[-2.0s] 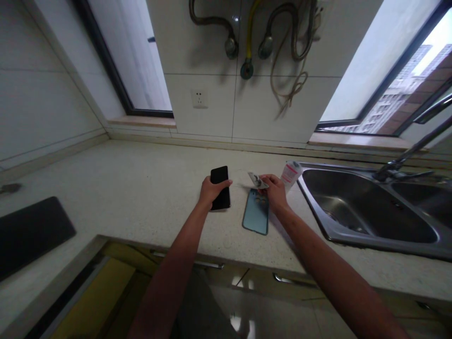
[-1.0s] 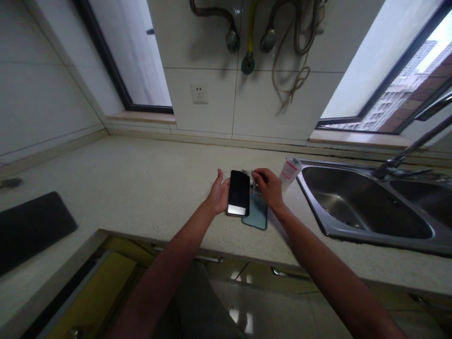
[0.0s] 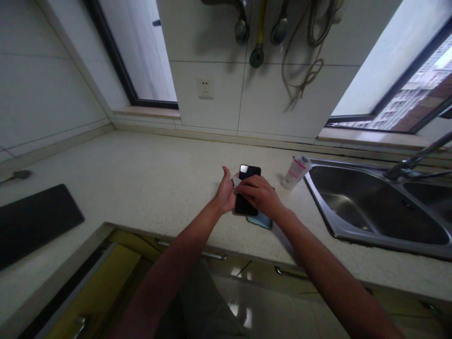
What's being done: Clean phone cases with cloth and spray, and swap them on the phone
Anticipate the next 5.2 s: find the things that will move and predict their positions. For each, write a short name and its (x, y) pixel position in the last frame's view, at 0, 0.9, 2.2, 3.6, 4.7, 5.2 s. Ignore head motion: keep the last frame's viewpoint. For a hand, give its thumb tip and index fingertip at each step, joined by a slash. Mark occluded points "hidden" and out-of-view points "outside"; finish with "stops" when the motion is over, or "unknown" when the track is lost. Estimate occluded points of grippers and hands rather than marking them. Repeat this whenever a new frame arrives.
white smartphone with black screen: (248, 191) (250, 192) (244, 186) (241, 183) (237, 178) (234, 179)
small patterned cleaning cloth: (237, 182) (242, 174) (248, 173) (247, 171) (233, 190) (244, 186)
left hand: (226, 167)/(251, 168) (228, 167)/(253, 169) (222, 165)/(245, 164) (220, 164)/(240, 161) (217, 164)/(236, 162) (214, 163)/(232, 162)
right hand: (239, 191)/(235, 192) (243, 183)/(237, 182) (249, 181)/(245, 179) (250, 181)/(243, 176) (235, 203)/(230, 194) (247, 197)/(244, 192)

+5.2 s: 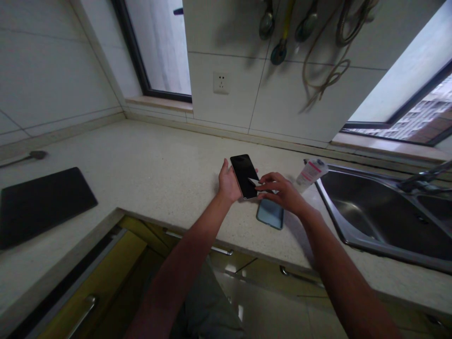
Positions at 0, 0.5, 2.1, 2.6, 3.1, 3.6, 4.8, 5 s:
white smartphone with black screen: (246, 176) (251, 180) (261, 191) (257, 186) (247, 184) (251, 190) (248, 188) (243, 184)
small patterned cleaning cloth: (256, 184) (262, 178) (259, 160) (256, 168) (253, 177) (259, 164) (259, 162) (254, 162)
left hand: (226, 159)/(245, 159) (238, 159)/(257, 159) unknown
right hand: (258, 195)/(255, 190) (262, 180)/(262, 179) (275, 171)/(264, 163) (262, 178)/(249, 178) (256, 184)/(249, 168) (254, 184)/(257, 162) (250, 187)/(256, 162) (244, 193)/(247, 169)

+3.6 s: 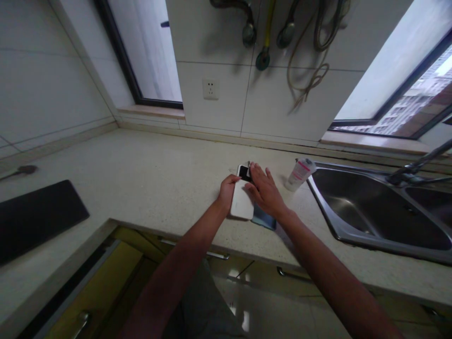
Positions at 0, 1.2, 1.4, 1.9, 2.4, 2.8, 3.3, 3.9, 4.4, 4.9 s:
white smartphone with black screen: (243, 193) (241, 191) (235, 187) (236, 181) (232, 182) (230, 181) (234, 184) (236, 184) (231, 182) (234, 184)
small patterned cleaning cloth: (249, 167) (250, 165) (244, 165) (223, 188) (216, 197) (231, 190) (241, 175) (247, 184) (247, 210) (251, 221)
left hand: (241, 177)/(255, 174) (227, 166)/(254, 166) (218, 164)/(244, 160) (216, 163)/(241, 158) (213, 163)/(235, 157) (212, 164)/(232, 158) (217, 162)/(236, 157) (222, 162)/(237, 155) (214, 161)/(232, 153) (220, 161)/(239, 154)
right hand: (246, 186)/(247, 164) (242, 190)/(246, 165) (237, 196)/(238, 172) (230, 212)/(220, 194) (233, 213)/(216, 208) (246, 202)/(232, 200) (250, 191)/(238, 180) (249, 187)/(244, 178) (245, 194)/(240, 183) (243, 203)/(233, 198)

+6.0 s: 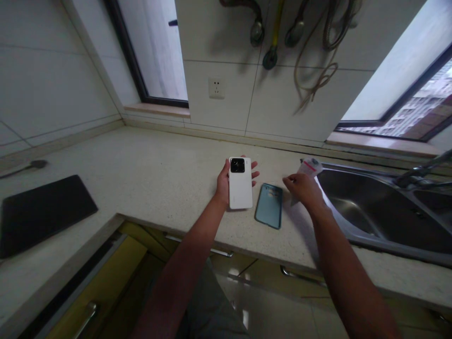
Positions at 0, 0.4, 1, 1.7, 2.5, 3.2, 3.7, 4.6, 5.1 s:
white smartphone with black screen: (240, 184) (240, 184) (243, 186) (243, 188) (246, 188) (246, 191) (247, 192) (246, 190) (255, 179)
light blue phone case: (269, 205) (269, 205) (269, 205) (276, 207) (269, 189) (269, 192) (260, 192) (249, 192) (256, 180)
small patterned cleaning cloth: (292, 196) (290, 196) (306, 201) stops
left hand: (229, 159)/(246, 156) (233, 159)/(248, 158) (239, 163)/(253, 160) (241, 165)/(256, 163) (249, 168)/(246, 169) (254, 171)/(246, 168) (251, 171)/(241, 165) (240, 168)/(239, 170) (250, 167)/(250, 173)
right hand: (285, 179)/(285, 183) (283, 182)/(283, 183) (281, 190)/(283, 187) (279, 196)/(281, 202) (270, 177)/(272, 178) (265, 176)/(262, 177) (253, 184)/(248, 176) (243, 195)/(245, 183) (252, 183)/(256, 178)

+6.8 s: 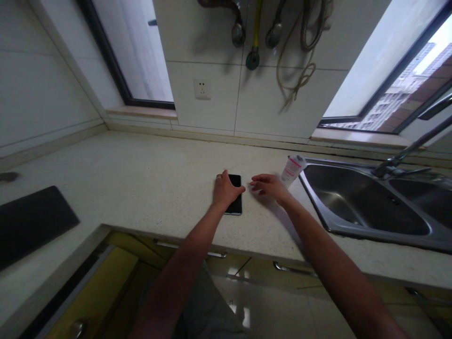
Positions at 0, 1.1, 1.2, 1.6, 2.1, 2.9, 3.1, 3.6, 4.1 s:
left hand: (243, 187)/(229, 171) (217, 181)/(221, 184) (217, 181)/(221, 184) (218, 181)/(222, 184) (219, 181)/(223, 184) (217, 180)/(220, 180) (224, 180)/(220, 177) (244, 190)/(224, 175) (241, 191)/(224, 173)
right hand: (252, 183)/(253, 182) (254, 184)/(256, 192) (253, 184)/(256, 192) (253, 185)/(256, 193) (238, 193)/(248, 203) (239, 191)/(248, 202) (244, 186)/(250, 197) (246, 192)/(241, 194) (245, 192)/(237, 191)

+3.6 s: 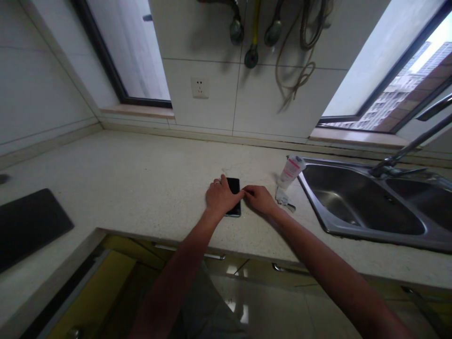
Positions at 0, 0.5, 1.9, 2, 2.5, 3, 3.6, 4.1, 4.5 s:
white smartphone with black screen: (232, 197) (230, 194) (233, 184) (233, 184) (231, 184) (231, 182) (235, 183) stops
light blue phone case: (232, 198) (230, 195) (233, 184) (233, 184) (233, 184) (238, 182) (244, 183) stops
left hand: (243, 191)/(223, 176) (240, 193)/(223, 174) (230, 170)/(225, 163) (230, 169)/(224, 163) (226, 170)/(224, 164) (232, 171)/(226, 166) (250, 189)/(229, 168) stops
right hand: (245, 193)/(240, 195) (243, 194)/(236, 192) (238, 205)/(237, 192) (239, 204)/(237, 192) (240, 204)/(237, 192) (242, 204)/(238, 192) (245, 196)/(241, 189) stops

